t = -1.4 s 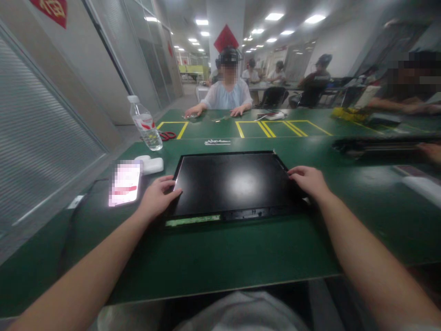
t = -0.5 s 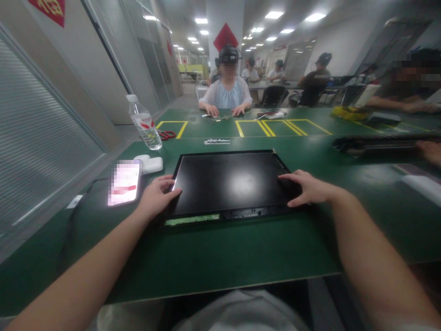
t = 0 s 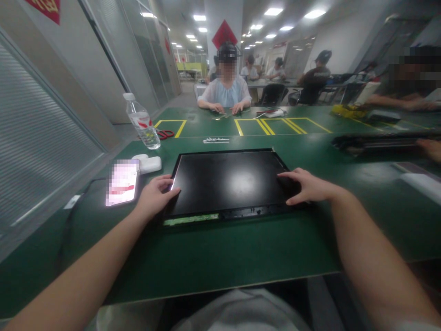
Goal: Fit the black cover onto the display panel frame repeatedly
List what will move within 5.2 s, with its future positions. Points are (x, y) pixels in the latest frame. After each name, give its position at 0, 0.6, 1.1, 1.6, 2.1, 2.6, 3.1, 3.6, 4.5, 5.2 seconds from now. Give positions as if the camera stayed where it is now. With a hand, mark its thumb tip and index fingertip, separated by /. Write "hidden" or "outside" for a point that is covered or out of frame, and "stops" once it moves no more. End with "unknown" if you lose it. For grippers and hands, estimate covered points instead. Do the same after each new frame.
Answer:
right hand: (287, 204)/(277, 176) (285, 195)/(278, 176) (288, 181)/(282, 176) (290, 180)/(283, 176) (290, 183)/(284, 175) (289, 182)/(284, 175) (289, 180)/(285, 175) (289, 178)/(284, 175) (294, 172)/(288, 169) (288, 178)/(279, 171)

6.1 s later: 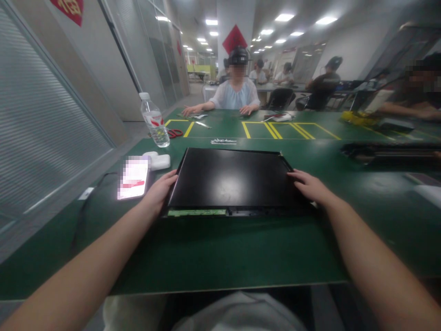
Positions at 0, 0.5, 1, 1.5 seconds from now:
left hand: (181, 178)/(178, 170) (184, 180)/(187, 174) (189, 183)/(186, 178) (187, 178)/(187, 173)

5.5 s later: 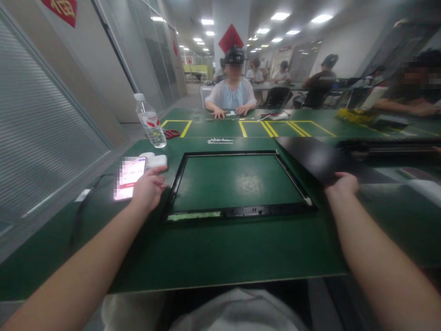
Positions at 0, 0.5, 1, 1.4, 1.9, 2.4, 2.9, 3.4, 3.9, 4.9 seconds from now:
black glossy cover sheet: hidden hidden (320, 159) (320, 159) (305, 155) (289, 150) (260, 159) (245, 169) (240, 171) (231, 170)
left hand: (164, 184)/(165, 170) (163, 186)/(164, 171) (165, 186)/(164, 172) (167, 184)/(165, 171) (168, 183)/(165, 172) (168, 183)/(165, 171) (171, 172)/(177, 170) (186, 185)/(183, 175) (185, 185)/(182, 175) (180, 183)/(175, 170)

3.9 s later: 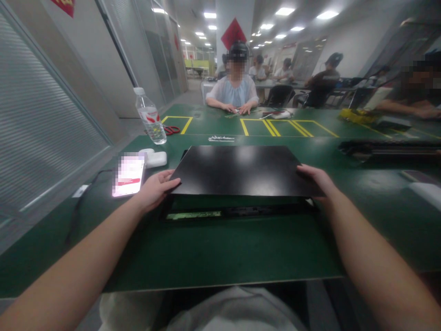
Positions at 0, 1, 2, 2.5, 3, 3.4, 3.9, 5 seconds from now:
black glossy cover sheet: (241, 170) (231, 169) (234, 175) stops
right hand: (294, 169)/(288, 167) (297, 166)/(297, 158) (294, 166)/(294, 163) (295, 167)/(294, 165) (293, 168)/(292, 166) (292, 170)/(290, 168) (292, 172)/(289, 168) (290, 174)/(288, 171)

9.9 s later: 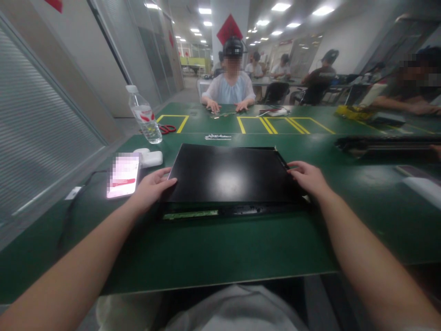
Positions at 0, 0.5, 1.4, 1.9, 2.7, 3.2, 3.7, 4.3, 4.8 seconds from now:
left hand: (177, 181)/(179, 169) (179, 182)/(177, 175) (176, 175)/(178, 166) (169, 167)/(181, 167) (179, 176)/(181, 176) (180, 178)/(181, 180) (179, 177)/(182, 176) (179, 177)/(182, 178) (181, 179)/(184, 181)

